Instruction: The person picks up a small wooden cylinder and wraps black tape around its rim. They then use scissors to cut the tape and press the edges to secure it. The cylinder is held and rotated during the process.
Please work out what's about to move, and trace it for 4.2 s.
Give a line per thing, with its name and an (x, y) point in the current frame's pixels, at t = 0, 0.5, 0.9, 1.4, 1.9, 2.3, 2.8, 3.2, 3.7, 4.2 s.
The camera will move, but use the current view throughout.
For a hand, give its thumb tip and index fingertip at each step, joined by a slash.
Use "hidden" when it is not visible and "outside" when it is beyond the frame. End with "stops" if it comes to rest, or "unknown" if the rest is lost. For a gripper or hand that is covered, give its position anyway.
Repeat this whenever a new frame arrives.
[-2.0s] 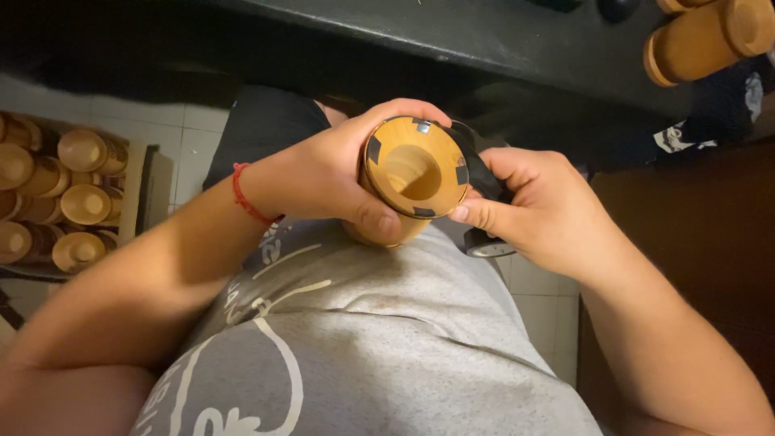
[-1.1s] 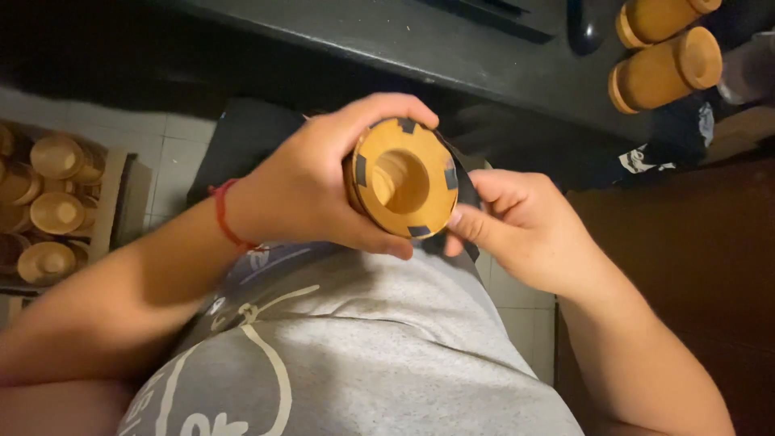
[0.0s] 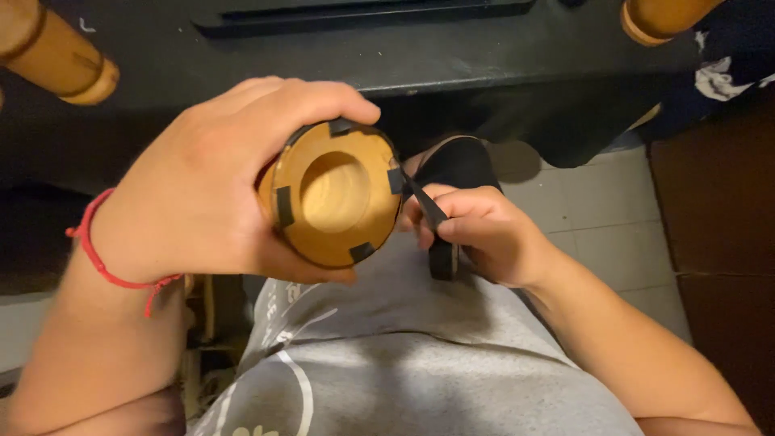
wooden cylindrical cup: (329, 194) (338, 210) (341, 188) (356, 159) (380, 151) (419, 186) (425, 187) (417, 200) (413, 176) (415, 192)
black tape roll: (444, 252) (452, 275) (442, 257) (438, 264) (421, 265) (422, 280) (426, 274) (435, 273) (437, 253) (463, 244)
left hand: (353, 286)/(366, 121) (354, 276)/(378, 143) (362, 269)/(378, 120) (396, 234)/(384, 86) (399, 208)/(396, 95) (403, 227)/(414, 145) (439, 225)/(426, 131) (455, 228)/(446, 126) (420, 233)/(444, 112) (408, 231)/(427, 132)
right hand: (435, 229)/(425, 248) (442, 243)/(403, 203) (438, 232)/(408, 236) (446, 243)/(392, 149) (421, 240)/(388, 221) (432, 269)/(379, 223) (441, 262)/(387, 229) (446, 259)/(395, 225) (433, 244)/(410, 200) (457, 229)/(413, 196)

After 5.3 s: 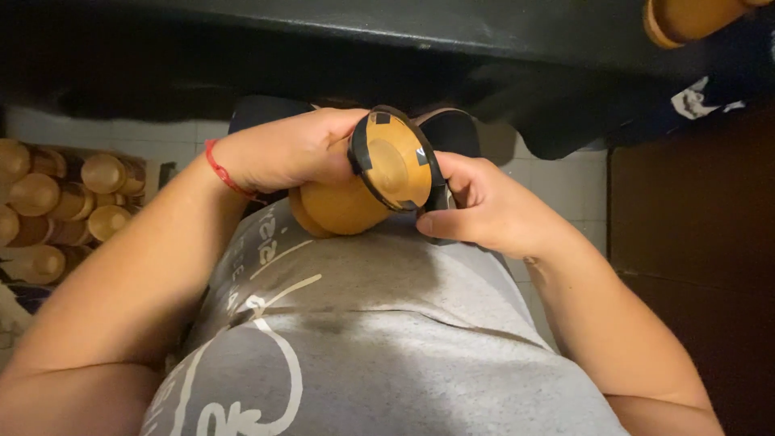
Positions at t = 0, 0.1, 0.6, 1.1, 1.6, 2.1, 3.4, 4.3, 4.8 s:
wooden cylindrical cup: (361, 179) (362, 183) (360, 180) (359, 189) (368, 201) (360, 194) (350, 193) (360, 196) (360, 198)
black tape roll: (443, 212) (442, 212) (459, 211) (454, 208) (449, 202) (447, 207) (450, 196) (447, 224) (441, 227)
left hand: (373, 186)/(404, 158) (378, 197)/(401, 172) (386, 193)/(404, 157) (371, 220)/(416, 159) (365, 255)/(416, 165) (363, 244)/(411, 146) (352, 229)/(404, 134) (359, 239)/(408, 153) (365, 247)/(408, 155)
right hand: (410, 224)/(393, 190) (412, 227)/(394, 196) (433, 214)/(412, 185) (427, 217)/(410, 193) (420, 222)/(413, 208) (426, 220)/(408, 182) (424, 217)/(415, 173) (424, 190)/(435, 214) (424, 188)/(444, 216)

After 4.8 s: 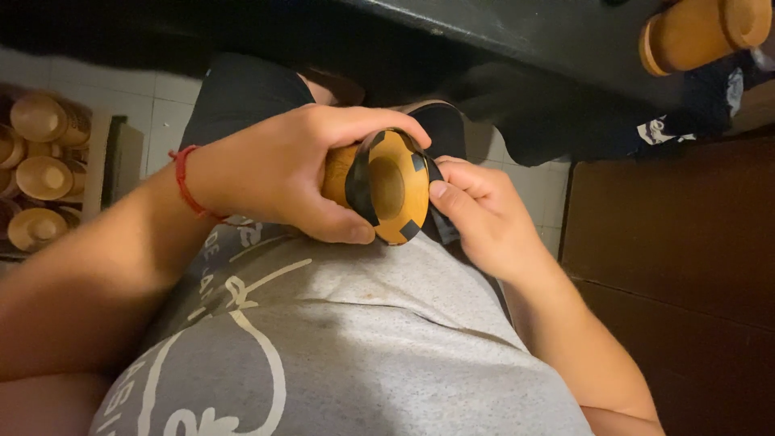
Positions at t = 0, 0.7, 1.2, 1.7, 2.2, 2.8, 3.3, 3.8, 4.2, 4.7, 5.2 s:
wooden cylindrical cup: (371, 187) (369, 183) (366, 176) (370, 158) (372, 164) (377, 171) (379, 171) (367, 154) (372, 160) (365, 158) (384, 163)
black tape roll: (444, 225) (445, 226) (445, 232) (446, 202) (444, 208) (446, 210) (445, 212) (439, 211) (451, 238) (448, 227) (437, 213)
left hand: (371, 240)/(426, 147) (372, 227)/(420, 146) (376, 217)/(420, 137) (396, 189)/(415, 120) (401, 207)/(421, 114) (411, 238)/(422, 99) (417, 229)/(416, 97) (402, 188)/(396, 90) (409, 192)/(402, 108) (414, 175)/(398, 110) (433, 190)/(414, 129)
right hand: (432, 183)/(447, 214) (432, 236)/(416, 217) (448, 258)/(413, 217) (415, 203)/(410, 189) (410, 211)/(405, 191) (423, 218)/(410, 198) (412, 213)/(411, 202) (414, 222)/(430, 161) (436, 254)/(443, 196) (445, 261)/(447, 248) (458, 266)/(432, 235)

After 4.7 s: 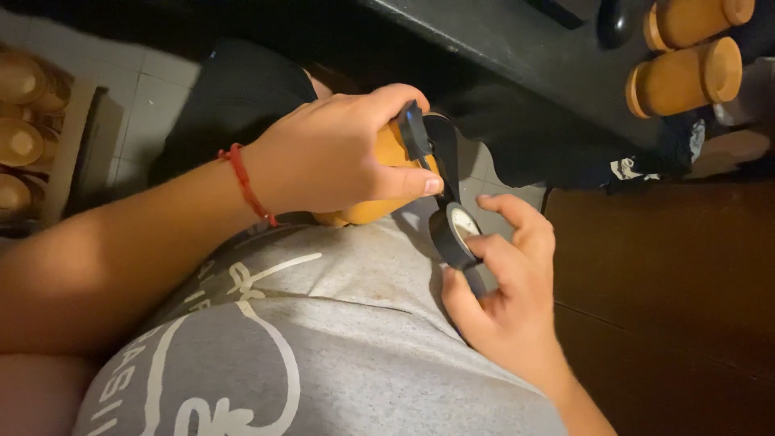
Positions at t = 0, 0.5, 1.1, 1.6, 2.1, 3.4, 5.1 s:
wooden cylindrical cup: (385, 160) (401, 167) (375, 206) (377, 199) (378, 210) (391, 164) hidden
black tape roll: (457, 235) (465, 218) (444, 160) (473, 181) (442, 162) (349, 85) hidden
left hand: (434, 182)/(420, 118) (448, 198)/(433, 138) (439, 210)/(414, 179) (434, 215)/(462, 165) (428, 209)/(416, 195) (398, 166)/(455, 103) unknown
right hand: (451, 267)/(454, 255) (483, 270)/(455, 239) (493, 211)/(430, 160) (508, 224)/(470, 189) (464, 193)/(428, 166) (509, 160)/(501, 142) outside

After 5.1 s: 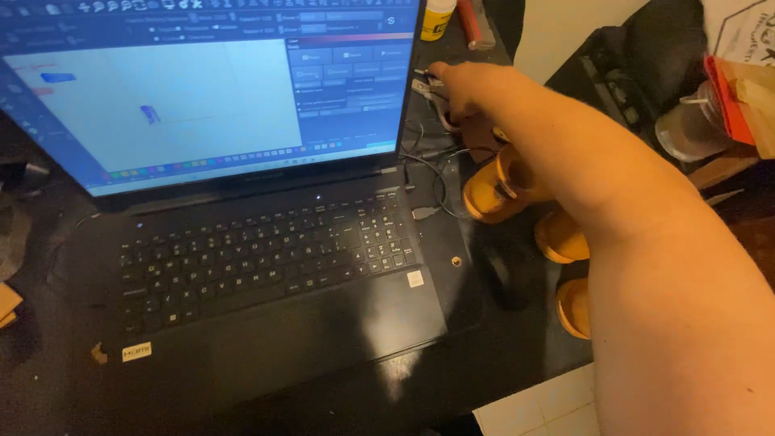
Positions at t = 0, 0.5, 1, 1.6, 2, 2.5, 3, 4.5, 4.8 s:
gray and red scissors: (434, 97) hidden hidden outside outside outside outside outside outside

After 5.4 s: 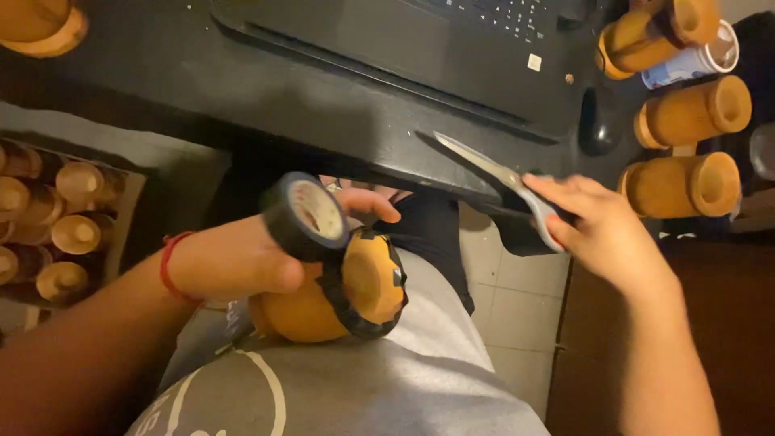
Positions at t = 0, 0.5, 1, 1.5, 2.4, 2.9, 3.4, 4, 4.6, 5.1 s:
wooden cylindrical cup: (329, 294) (352, 326) (235, 234) (355, 325) outside (373, 412) (371, 413) outside (360, 403) (362, 418)
gray and red scissors: (515, 183) (494, 159) stops
left hand: (297, 270)/(390, 225) (362, 384)/(425, 276) (236, 274)/(202, 133) (342, 390)/(341, 207) outside/(401, 336) (327, 374)/(339, 366) (332, 355)/(339, 360) outside/(363, 414) (352, 376)/(351, 370) (343, 389)/(345, 381)
right hand: (556, 220)/(531, 181) (399, 246)/(388, 214) (323, 301)/(295, 242) (344, 402)/(326, 264) (470, 435)/(435, 384) (431, 395)/(430, 376) (441, 391)/(426, 375) (434, 408)/(428, 387) (404, 368)/(391, 354) (401, 383)/(384, 375)

